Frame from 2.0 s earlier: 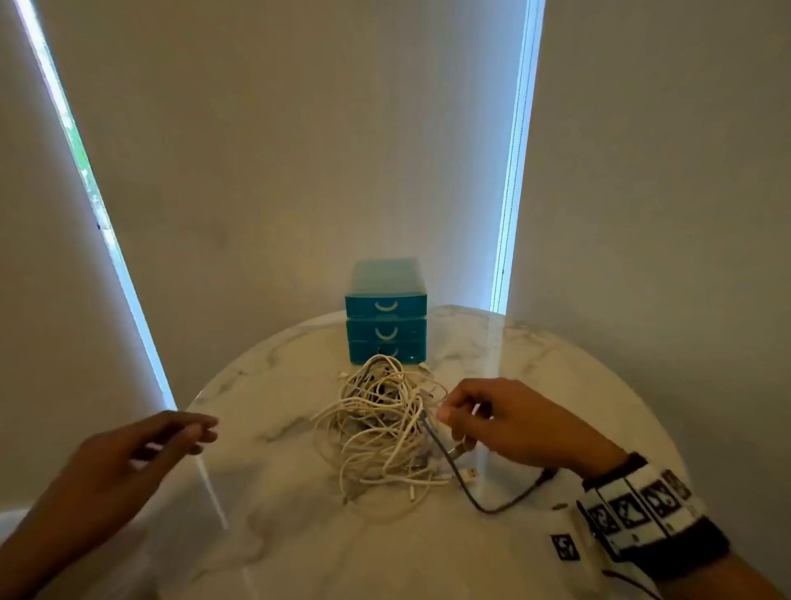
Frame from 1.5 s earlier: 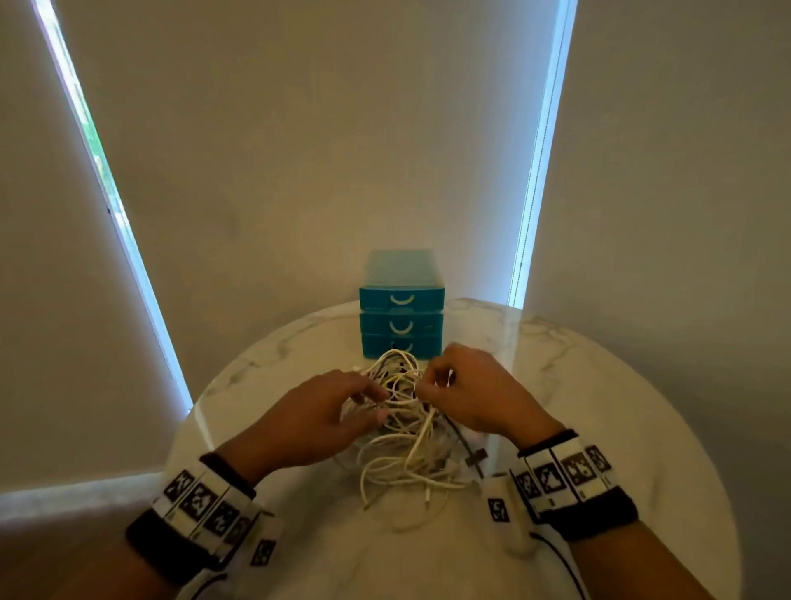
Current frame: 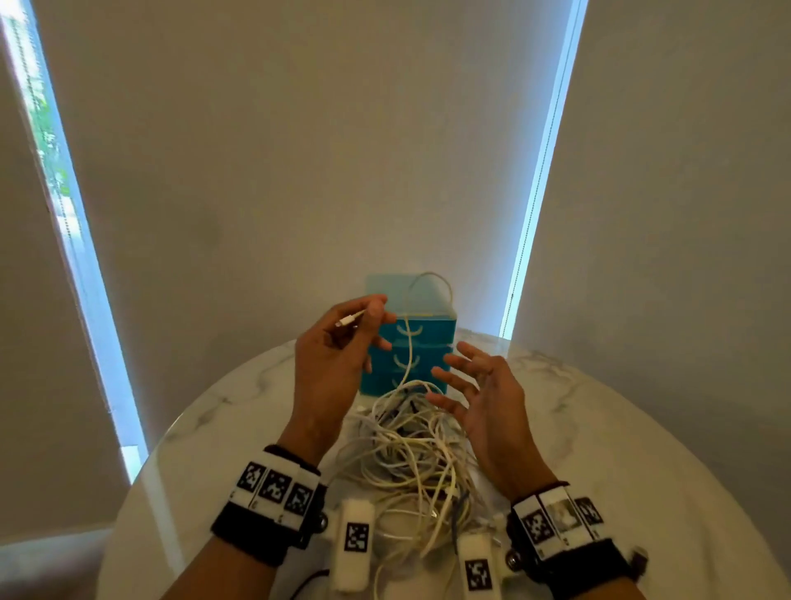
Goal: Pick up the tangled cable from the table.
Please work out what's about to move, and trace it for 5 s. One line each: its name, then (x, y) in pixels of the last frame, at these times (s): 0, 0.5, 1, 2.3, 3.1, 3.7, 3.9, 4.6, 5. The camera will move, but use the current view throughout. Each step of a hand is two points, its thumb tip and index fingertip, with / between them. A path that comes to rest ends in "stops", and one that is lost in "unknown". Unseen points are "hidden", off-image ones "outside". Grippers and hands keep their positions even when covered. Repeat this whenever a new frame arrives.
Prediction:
tangled bundle of white cables: (414, 460) (411, 455) (427, 464) (427, 461) (436, 461) (431, 471) (426, 461) (423, 465) (417, 465)
thin white cable with yellow plug: (433, 275) (440, 292) (508, 322) (499, 347) (557, 338) (543, 395) (517, 380) (512, 386) (526, 382)
dark gray USB cable: (457, 520) hidden hidden (484, 497) (477, 489) (444, 472) (443, 431) (439, 449) (429, 460)
left hand: (372, 310)/(379, 301) (371, 318)/(373, 304) (417, 342)/(415, 343) (417, 350)/(418, 347) (434, 375)/(437, 357) (426, 363)/(421, 370) (402, 344)/(400, 355) (389, 336)/(387, 342) (405, 345)/(403, 343)
right hand: (474, 355)/(457, 345) (456, 342)/(446, 341) (456, 353)/(461, 334) (435, 372)/(459, 340) (468, 350)/(466, 339) (432, 373)/(442, 347) (471, 378)/(452, 362) (434, 379)/(440, 373) (432, 380)/(419, 344)

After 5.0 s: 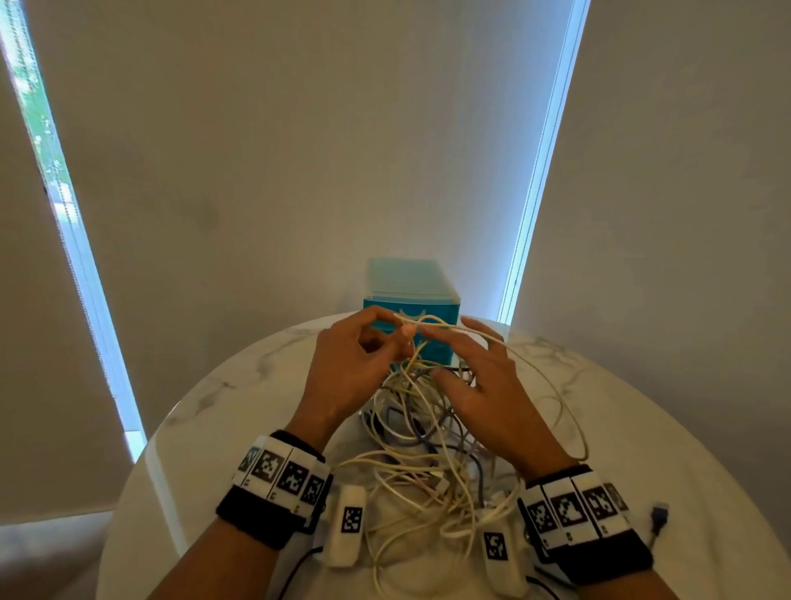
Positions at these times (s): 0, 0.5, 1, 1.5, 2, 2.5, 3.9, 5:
tangled bundle of white cables: (420, 448) (422, 452) (443, 438) (444, 443) (443, 440) (438, 446) (426, 464) (422, 456)
thin white cable with yellow plug: (531, 365) (547, 353) (596, 291) (588, 293) (587, 290) (578, 282) (472, 280) (499, 417)
dark gray USB cable: (433, 443) (435, 453) (446, 425) (450, 427) (449, 428) (430, 397) (442, 421) (426, 412)
left hand: (408, 328)/(406, 326) (425, 332)/(424, 324) (419, 348)/(426, 349) (435, 374)/(441, 317) (429, 355)/(421, 302) (421, 335)/(429, 308) (425, 325)/(427, 323) (418, 347)/(422, 326)
right hand: (436, 364)/(422, 327) (427, 366)/(428, 366) (511, 317)/(501, 326) (512, 325)/(488, 335) (512, 324)/(490, 332) (500, 321)/(482, 324) (421, 368)/(435, 350) (438, 366)/(442, 360)

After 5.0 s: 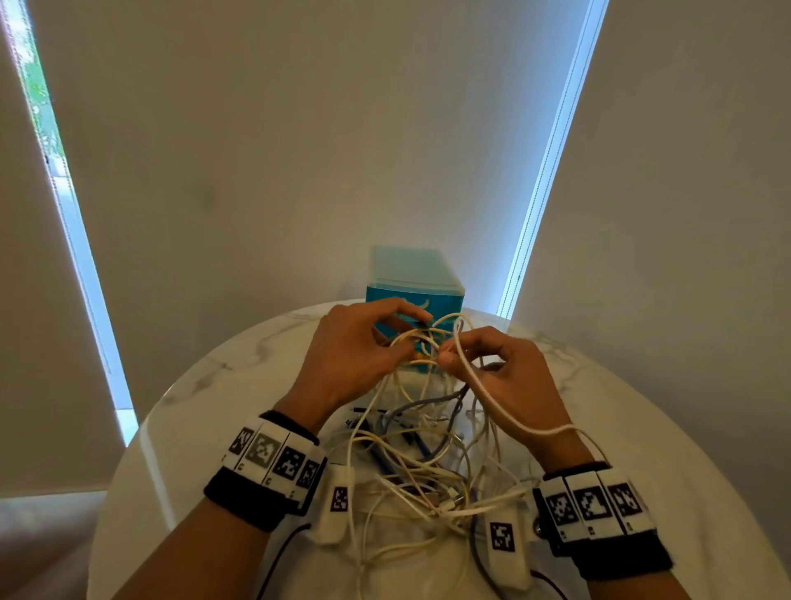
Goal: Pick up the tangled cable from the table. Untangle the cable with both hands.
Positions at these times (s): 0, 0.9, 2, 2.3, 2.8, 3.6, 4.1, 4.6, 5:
thin white cable with yellow plug: (501, 409) (474, 256) (443, 310) (418, 169) (351, 265) (229, 351) (243, 343) (229, 364) (244, 353)
dark gray USB cable: (426, 402) (448, 415) (443, 380) (443, 380) (443, 380) (478, 317) (469, 325) (441, 248) (508, 297)
left hand: (421, 336)/(427, 314) (336, 256)/(356, 261) (231, 248)/(250, 268) (278, 256)/(299, 288) (341, 259)/(363, 277) (413, 444)/(409, 415) (449, 340)/(440, 364) (386, 273)/(392, 272) (455, 376)/(446, 384)
right hand: (440, 356)/(445, 350) (450, 324)/(420, 337) (523, 250)/(534, 290) (424, 256)/(397, 252) (455, 274)/(444, 269) (494, 267)/(496, 265) (499, 301)/(490, 298) (443, 351)/(449, 351) (527, 310)/(492, 329)

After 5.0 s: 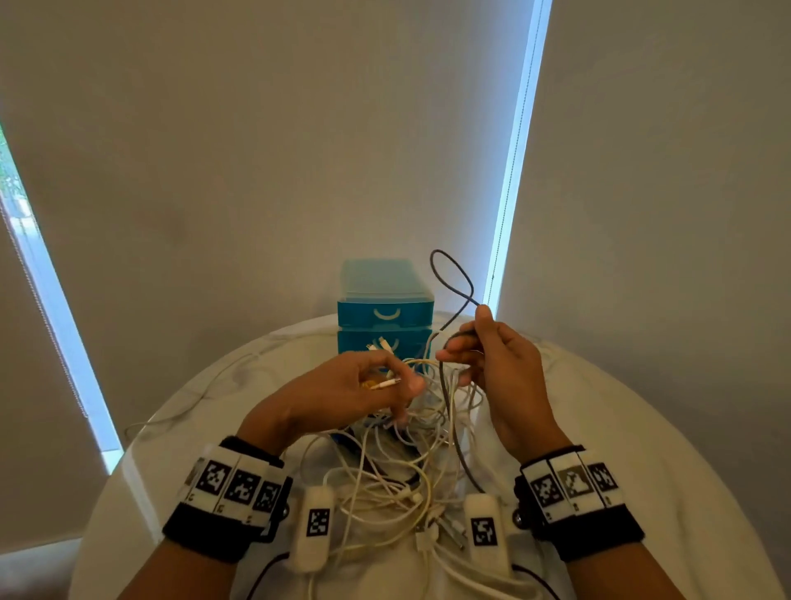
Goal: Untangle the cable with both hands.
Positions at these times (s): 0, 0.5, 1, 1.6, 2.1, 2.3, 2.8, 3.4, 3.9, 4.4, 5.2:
tangled bundle of white cables: (395, 464) (395, 464) (394, 459) (399, 459) (397, 455) (397, 455) (397, 455) (397, 455) (397, 455) (399, 443) (382, 460)
thin white cable with yellow plug: (210, 384) (214, 383) (213, 384) (213, 386) (201, 386) (202, 383) (195, 399) (203, 392) (205, 388) (214, 385) (194, 392)
dark gray USB cable: (467, 301) (423, 275) (451, 315) (470, 347) (420, 316) (400, 339) (424, 337) (462, 287) (407, 249) (380, 210) (240, 267)
left hand: (422, 383)/(417, 392) (380, 318)/(387, 338) (412, 347)/(408, 359) (407, 354)/(404, 373) (328, 288)/(383, 303) (346, 295)/(377, 306) (234, 265)/(280, 289) (409, 343)/(406, 345) (362, 313)/(374, 322) (386, 317)/(386, 326) (337, 288)/(343, 281)
right hand: (488, 312)/(458, 332) (420, 347)/(415, 351) (448, 329)/(435, 337) (434, 331)/(437, 322) (437, 323)/(423, 335) (408, 340)/(403, 349) (452, 340)/(458, 334) (451, 339)/(487, 291) (445, 322)/(437, 309) (420, 242)/(394, 225) (361, 360)/(366, 358)

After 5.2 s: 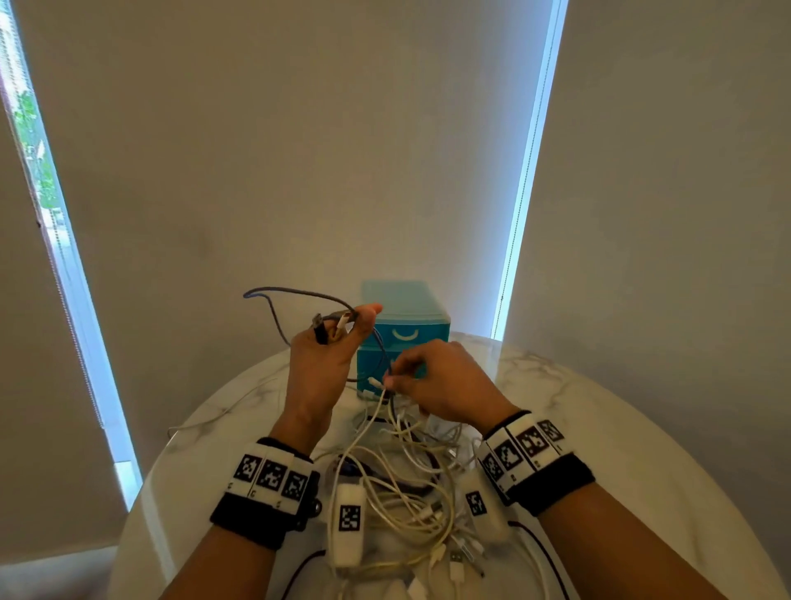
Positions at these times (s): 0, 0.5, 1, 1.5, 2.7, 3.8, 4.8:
tangled bundle of white cables: (402, 476) (427, 430) (420, 435) (422, 440) (412, 451) (403, 459) (403, 459)
thin white cable with yellow plug: (232, 406) (238, 401) (236, 401) (242, 398) (234, 401) (189, 423) (198, 425)
dark gray USB cable: (278, 289) (399, 252) (401, 258) (407, 247) (368, 245) (370, 316) (198, 483)
left hand: (366, 310)/(370, 303) (414, 368)/(410, 358) (410, 354)/(407, 373) (412, 341)/(413, 324) (412, 354)/(407, 353) (312, 338)/(300, 367) (361, 331)/(365, 359)
right hand: (385, 378)/(388, 376) (451, 295)/(450, 297) (457, 302)/(452, 306) (481, 274)/(476, 278) (431, 311)/(421, 305) (573, 281)/(556, 274) (381, 334)/(381, 324)

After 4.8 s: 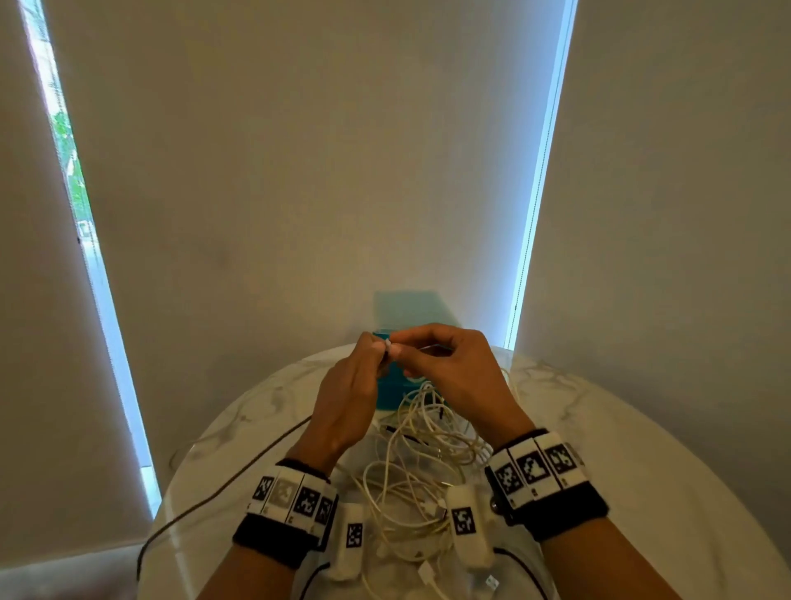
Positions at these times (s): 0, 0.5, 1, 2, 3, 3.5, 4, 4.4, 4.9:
tangled bundle of white cables: (418, 468) (422, 474) (438, 461) (436, 460) (439, 465) (451, 446) (445, 440) (445, 431) (429, 455)
thin white cable with yellow plug: (222, 433) (224, 425) (231, 425) stops
dark gray USB cable: (222, 489) (228, 460) (236, 446) (246, 445) (242, 453) (241, 458) stops
left hand: (376, 343)/(380, 370) (389, 338)/(396, 369) (437, 437)/(426, 436) (417, 349)/(419, 360) (409, 346)/(413, 346) (441, 396)/(439, 391) (418, 375)/(420, 381) (419, 377)/(416, 388) (405, 350)/(412, 371)
right hand: (396, 346)/(395, 336) (423, 423)/(424, 391) (472, 371)/(475, 369) (445, 374)/(440, 381) (412, 408)/(409, 405) (470, 364)/(463, 358) (428, 414)/(434, 400) (481, 356)/(499, 313) (445, 383)/(444, 369)

